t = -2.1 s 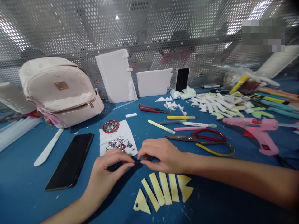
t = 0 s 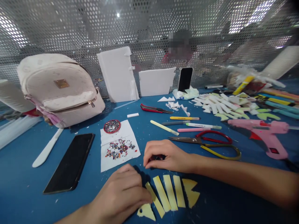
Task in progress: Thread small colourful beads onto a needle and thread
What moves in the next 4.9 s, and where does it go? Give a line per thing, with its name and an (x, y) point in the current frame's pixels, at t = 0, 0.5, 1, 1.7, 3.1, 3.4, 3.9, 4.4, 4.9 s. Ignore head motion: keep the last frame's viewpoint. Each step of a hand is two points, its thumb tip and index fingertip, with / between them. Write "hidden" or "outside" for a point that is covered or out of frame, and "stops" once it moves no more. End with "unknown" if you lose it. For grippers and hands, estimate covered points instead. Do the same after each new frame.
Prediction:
left hand: (150, 198)/(154, 203) (114, 141)/(114, 140) (111, 142)/(114, 143) (112, 144)/(114, 145) stops
right hand: (145, 167)/(146, 168) (147, 157)/(147, 161) stops

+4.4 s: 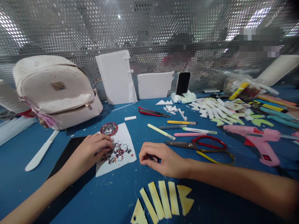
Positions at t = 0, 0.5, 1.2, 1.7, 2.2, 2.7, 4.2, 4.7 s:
left hand: (108, 147)/(111, 149) (108, 148)/(112, 149) (110, 147)/(111, 151) (107, 144)/(106, 147) (106, 145)/(105, 146) (107, 145)/(109, 140) (129, 168)/(127, 155) (129, 170)/(126, 156)
right hand: (142, 162)/(143, 166) (142, 162)/(143, 165) (142, 162)/(143, 165) (142, 162)/(143, 165) (142, 162)/(144, 165) (143, 163)/(143, 165) (149, 151)/(150, 153) (147, 152)/(147, 154)

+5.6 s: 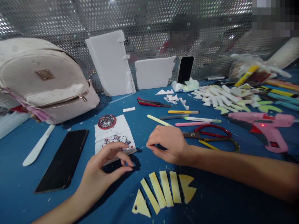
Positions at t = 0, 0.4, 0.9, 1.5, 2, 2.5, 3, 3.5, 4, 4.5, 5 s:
left hand: (129, 163)/(127, 148) (131, 164)/(128, 148) (131, 165)/(128, 148) (127, 161)/(127, 147) (123, 157)/(124, 148) (123, 159)/(128, 162) (123, 157)/(127, 162) (122, 156)/(124, 156) (122, 157)/(125, 158) (121, 156)/(124, 159) (120, 154)/(124, 157)
right hand: (149, 144)/(148, 148) (149, 144)/(148, 148) (150, 145)/(147, 147) (151, 147)/(148, 150) (151, 148)/(149, 149) (152, 150)/(148, 152) (152, 157)/(149, 160) (152, 158)/(149, 160) (149, 148)/(147, 150) (148, 147)/(147, 149) (146, 149)/(145, 150)

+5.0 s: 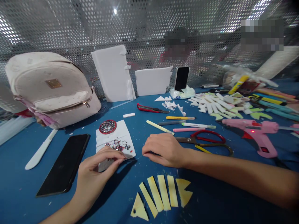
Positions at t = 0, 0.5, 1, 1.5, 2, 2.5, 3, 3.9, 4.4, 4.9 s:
thin needle with thread: (140, 157) (138, 160) (138, 164) (138, 162) (138, 162) (140, 167) (140, 169) hidden hidden hidden
left hand: (120, 158)/(124, 161) (122, 160)/(126, 162) (129, 160)/(132, 164) (130, 160)/(134, 164) (131, 162)/(133, 162) (137, 166)/(136, 169) (138, 168)/(138, 172) (141, 185)/(145, 191) (134, 167)/(136, 172) (133, 166)/(136, 172)
right hand: (145, 153)/(144, 154) (143, 161)/(143, 157) (141, 169)/(142, 160) (142, 163)/(142, 160) (143, 159)/(144, 161) (141, 167)/(142, 165) (141, 168)/(142, 165) (145, 161)/(144, 164) stops

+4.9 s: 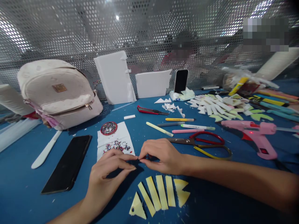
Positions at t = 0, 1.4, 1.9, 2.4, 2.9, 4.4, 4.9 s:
left hand: (132, 166)/(134, 171) (140, 184)/(144, 188) (139, 184)/(143, 189) (139, 182)/(142, 187) (137, 180)/(141, 186) (131, 166)/(133, 172) (130, 165)/(131, 171)
right hand: (142, 159)/(142, 162) (139, 169)/(141, 168) (140, 165)/(141, 165) (140, 173)/(134, 166) (140, 174)/(139, 171) (140, 171)/(142, 172) (139, 171)/(139, 171)

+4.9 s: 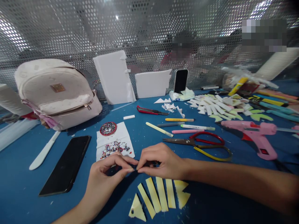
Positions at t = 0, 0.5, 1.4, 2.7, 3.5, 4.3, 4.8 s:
left hand: (130, 166)/(130, 172) (137, 175)/(135, 182) (143, 182)/(140, 186) (143, 183)/(141, 188) (143, 184)/(140, 189) (143, 185)/(140, 191) (143, 185)/(140, 191)
right hand: (139, 172)/(139, 172) (140, 170)/(140, 172) (140, 172)/(140, 173) (139, 177)/(139, 175) (140, 174)/(139, 173) (142, 169)/(141, 166) (141, 164)/(140, 162)

